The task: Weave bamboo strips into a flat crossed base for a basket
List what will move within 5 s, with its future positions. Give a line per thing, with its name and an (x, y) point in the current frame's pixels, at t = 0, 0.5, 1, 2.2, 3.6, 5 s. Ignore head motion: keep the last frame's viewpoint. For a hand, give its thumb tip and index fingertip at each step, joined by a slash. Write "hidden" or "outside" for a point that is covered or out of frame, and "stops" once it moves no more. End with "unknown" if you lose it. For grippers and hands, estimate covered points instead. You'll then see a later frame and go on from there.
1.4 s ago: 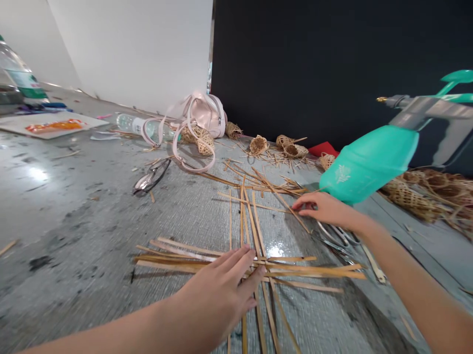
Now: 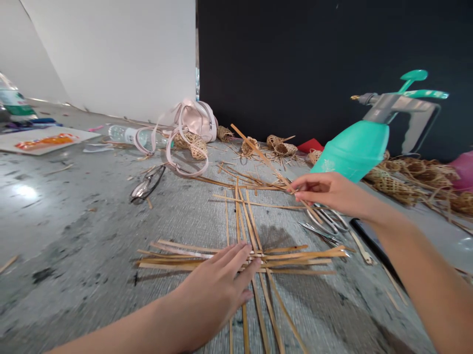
wide tan bamboo strip: (275, 171) (272, 174) (361, 85) hidden hidden hidden
long pale bamboo strip: (259, 205) (259, 205) (259, 205) (259, 205) (289, 198) (300, 235)
left hand: (257, 296)/(264, 266) (257, 297)/(264, 265) (259, 298)/(268, 264) (264, 302)/(275, 272) (266, 304)/(273, 273) (263, 259)/(271, 265)
right hand: (294, 196)/(288, 193) (295, 197)/(287, 197) (333, 174)/(335, 174) (298, 181)/(294, 180) (309, 217)/(309, 223) (308, 237)/(293, 238)

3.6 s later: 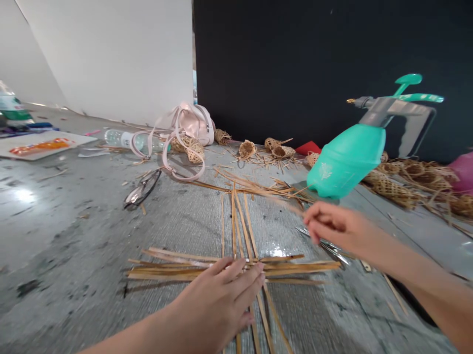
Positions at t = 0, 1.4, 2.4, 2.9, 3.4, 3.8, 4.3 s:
long pale bamboo strip: (285, 205) (294, 242) (279, 278) (273, 282) (277, 288) (308, 294) (299, 297)
left hand: (260, 317)/(268, 283) (259, 268)/(267, 274) (263, 264)/(266, 272) (262, 265)/(270, 274) (263, 264)/(271, 273) (263, 266)/(274, 271) (263, 266)/(275, 267)
right hand: (306, 224)/(306, 230) (304, 246)/(289, 247) (305, 274)/(288, 273) (303, 268)/(292, 269) (304, 263)/(289, 267) (308, 272)/(289, 265) (306, 272)/(290, 265)

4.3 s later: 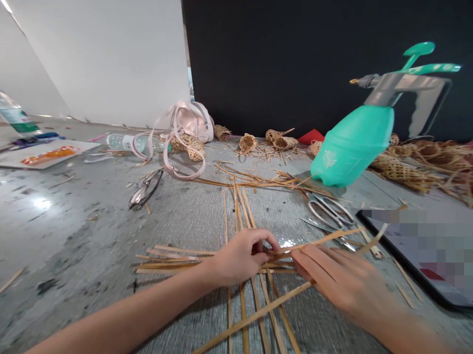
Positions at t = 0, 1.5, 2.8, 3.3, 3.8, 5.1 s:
long pale bamboo strip: (305, 286) (305, 291) hidden (318, 326) (298, 312) (282, 289)
left hand: (268, 258)/(279, 258) (270, 268)/(276, 267) (270, 267)/(275, 275) (285, 269)/(279, 270) (275, 272)/(288, 256) (239, 242)/(232, 245)
right hand: (310, 261)/(294, 255) (306, 275)/(291, 272) unknown

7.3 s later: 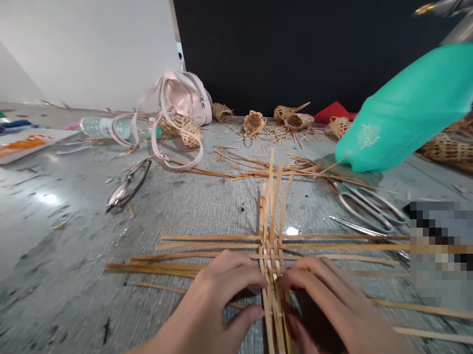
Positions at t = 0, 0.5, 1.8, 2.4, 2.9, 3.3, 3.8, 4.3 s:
woven bamboo strip base: (272, 265) (272, 267) (273, 275) (272, 277) (273, 280) (272, 279) (271, 279) (272, 283)
left hand: (256, 308)/(279, 295) (260, 300)/(278, 318) (251, 296)/(274, 295) (255, 298)/(274, 305) (251, 297)/(260, 319) (250, 304)/(260, 319) (246, 296)/(256, 325) (254, 301)/(267, 334)
right hand: (299, 307)/(286, 294) (298, 305)/(289, 306) (299, 298)/(290, 282) (302, 308)/(296, 302) (301, 306)/(293, 297) (309, 312)/(291, 297) (307, 308)/(290, 299) (307, 309)/(288, 300)

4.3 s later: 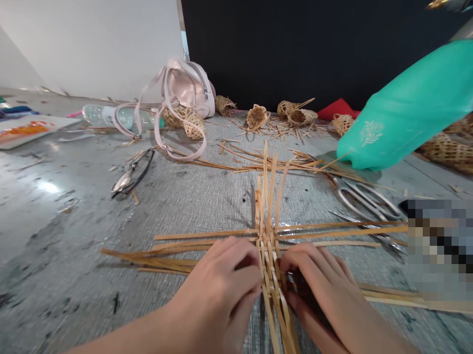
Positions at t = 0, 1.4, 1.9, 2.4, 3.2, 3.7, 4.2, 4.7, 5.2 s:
left hand: (253, 280)/(264, 308) (258, 267)/(257, 256) (258, 268)/(260, 257) (257, 268)/(260, 258) (255, 267)/(259, 259) (255, 268)/(259, 264) (249, 253)/(250, 250) (249, 254)/(255, 249) (252, 251)/(253, 254)
right hand: (302, 289)/(285, 280) (282, 263)/(283, 261) (280, 263)/(275, 255) (279, 262)/(276, 260) (280, 260)/(274, 264) (279, 261)/(275, 268) (275, 258)/(281, 251) (277, 260)/(277, 253) (274, 262)/(280, 262)

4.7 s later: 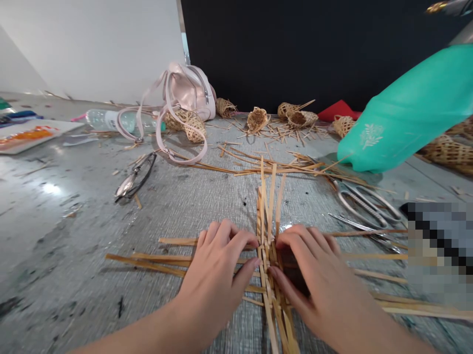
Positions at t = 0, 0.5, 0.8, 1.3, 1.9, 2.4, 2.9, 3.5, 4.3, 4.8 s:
woven bamboo strip base: (268, 265) (268, 271) (268, 273) (269, 271) (267, 271) (268, 272) (270, 277) (270, 280) stops
left hand: (250, 258)/(256, 253) (253, 255)/(254, 258) (254, 261)/(254, 261) (250, 259)/(252, 267) (246, 255)/(253, 260) (244, 257)/(252, 267) (253, 256)/(257, 251) stops
right hand: (278, 265)/(278, 258) (274, 267)/(281, 266) (272, 268)/(279, 267) (272, 269)/(281, 270) (280, 260)/(278, 266) (279, 264)/(279, 272) (280, 258)/(274, 248) (276, 250)/(271, 250) (278, 249)/(282, 235) (270, 254)/(271, 251)

